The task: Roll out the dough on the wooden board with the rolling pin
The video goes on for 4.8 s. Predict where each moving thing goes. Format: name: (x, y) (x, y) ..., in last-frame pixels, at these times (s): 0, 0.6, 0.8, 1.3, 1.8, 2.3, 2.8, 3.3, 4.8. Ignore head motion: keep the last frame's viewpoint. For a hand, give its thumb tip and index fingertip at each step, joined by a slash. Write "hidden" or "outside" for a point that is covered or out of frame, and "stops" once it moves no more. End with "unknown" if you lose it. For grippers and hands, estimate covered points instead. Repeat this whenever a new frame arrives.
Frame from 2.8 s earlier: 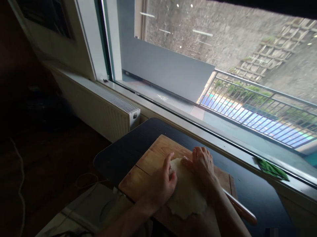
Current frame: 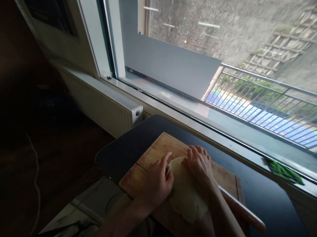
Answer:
wooden rolling pin with red and white label: (223, 193) (218, 195) (221, 194) (219, 194) (220, 189) (229, 200) (218, 196) (220, 186) (221, 187)
left hand: (169, 172)/(171, 154) (169, 173)/(171, 154) (169, 173)/(171, 154) (170, 173)/(171, 154) (171, 171)/(172, 152) (177, 164)/(177, 148) (170, 172)/(171, 153) (170, 173)/(171, 153) (173, 170)/(175, 154)
right hand: (189, 154)/(188, 151) (188, 153)/(187, 148) (188, 152)/(189, 147) (186, 150)/(186, 146) (192, 146)/(194, 148) (208, 171)/(206, 176) (189, 159)/(189, 154) (191, 155)/(190, 153) (196, 161)/(193, 159)

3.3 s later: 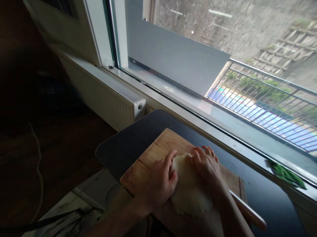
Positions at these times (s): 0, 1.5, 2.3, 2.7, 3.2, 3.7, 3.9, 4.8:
wooden rolling pin with red and white label: (225, 190) (226, 191) (214, 196) (205, 203) (191, 198) (206, 208) (194, 199) (199, 201)
flat round sheet of pale dough: (191, 186) (189, 188) (182, 181) stops
left hand: (173, 172)/(176, 152) (176, 170)/(180, 153) (211, 156)/(208, 149) (204, 160)/(201, 149) (184, 159)/(185, 147) (214, 163)/(211, 151) (183, 161)/(184, 149) (196, 160)/(196, 149)
right hand: (195, 155)/(194, 153) (201, 162)/(198, 159) (230, 226)/(224, 210) outside/(219, 216) outside/(206, 211) outside/(216, 217) outside/(208, 215) (213, 234)/(211, 211)

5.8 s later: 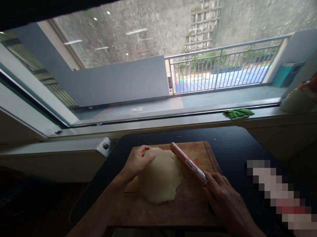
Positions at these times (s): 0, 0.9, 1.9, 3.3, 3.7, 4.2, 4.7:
wooden rolling pin with red and white label: (193, 168) (177, 192) (184, 183) (178, 180) (173, 164) (174, 174) (175, 175)
flat round sheet of pale dough: (159, 175) (161, 182) stops
left hand: (154, 156)/(152, 152) (156, 164)/(158, 158) (170, 150)/(169, 144) (159, 173)/(158, 159) (156, 154)/(154, 146) (159, 181)/(158, 165) (157, 183)/(158, 168)
right hand: (208, 188)/(203, 173) (201, 210)/(188, 195) (199, 198)/(193, 183) (179, 166)/(178, 156) (172, 144)/(174, 144) (171, 171)/(169, 162) (171, 175)/(169, 164)

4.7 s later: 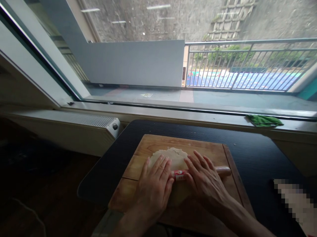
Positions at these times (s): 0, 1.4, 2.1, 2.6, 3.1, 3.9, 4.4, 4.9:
wooden rolling pin with red and white label: (191, 174) (188, 177) (188, 178) (187, 162) (184, 157) (186, 156) (186, 162) (189, 174)
left hand: (171, 179)/(173, 162) (169, 171)/(169, 157) (167, 173)/(166, 158) (170, 154)/(168, 144) (171, 144)/(170, 141) (171, 146)/(168, 140) (173, 153)/(168, 143) (172, 174)/(169, 157)
right hand: (187, 173)/(184, 160) (181, 180)/(181, 162) (179, 181)/(179, 163) (179, 157)/(180, 151) (180, 146)/(181, 146) (180, 148)/(181, 146) (180, 158)/(182, 151) (181, 175)/(185, 158)

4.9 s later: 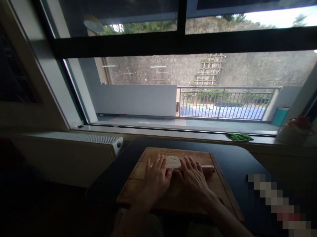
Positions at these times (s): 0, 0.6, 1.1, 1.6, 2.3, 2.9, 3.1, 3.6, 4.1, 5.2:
wooden rolling pin with red and white label: (183, 169) (181, 163) (180, 160) (182, 164) (183, 168) (181, 165) (181, 165) (180, 160) (180, 159) (181, 163)
left hand: (171, 168)/(168, 157) (171, 160)/(167, 153) (170, 150)/(166, 148) (170, 159)/(167, 154) (171, 166)/(168, 156) (170, 159)/(167, 155) (169, 162)/(168, 157) (169, 155)/(166, 150) (169, 151)/(166, 147) (170, 160)/(168, 154)
right hand: (178, 169)/(180, 159) (177, 160)/(178, 156) (176, 151)/(177, 153) (178, 160)/(179, 157) (178, 167)/(179, 158) (178, 160)/(179, 156) (177, 164)/(178, 158) (177, 155)/(178, 154) (177, 151)/(178, 153) (180, 159)/(179, 156)

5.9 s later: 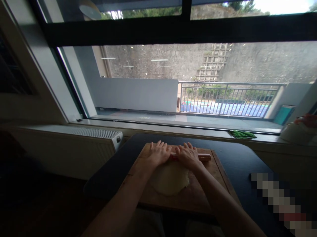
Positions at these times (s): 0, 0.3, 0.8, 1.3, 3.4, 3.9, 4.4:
wooden rolling pin with red and white label: (181, 157) (184, 171) (181, 156) (184, 165) (184, 164) (182, 162) (183, 169)
left hand: (170, 149)/(168, 146) (171, 175)/(168, 160) (171, 147)/(168, 145) (171, 163)/(170, 157) (171, 152)/(169, 152) (168, 149)/(167, 152) (168, 164)/(167, 155)
right hand: (177, 149)/(178, 149) (181, 178)/(181, 163) (176, 147)/(178, 148) (181, 169)/(181, 158) (180, 152)/(180, 156) (186, 152)/(188, 152) (188, 165)/(185, 161)

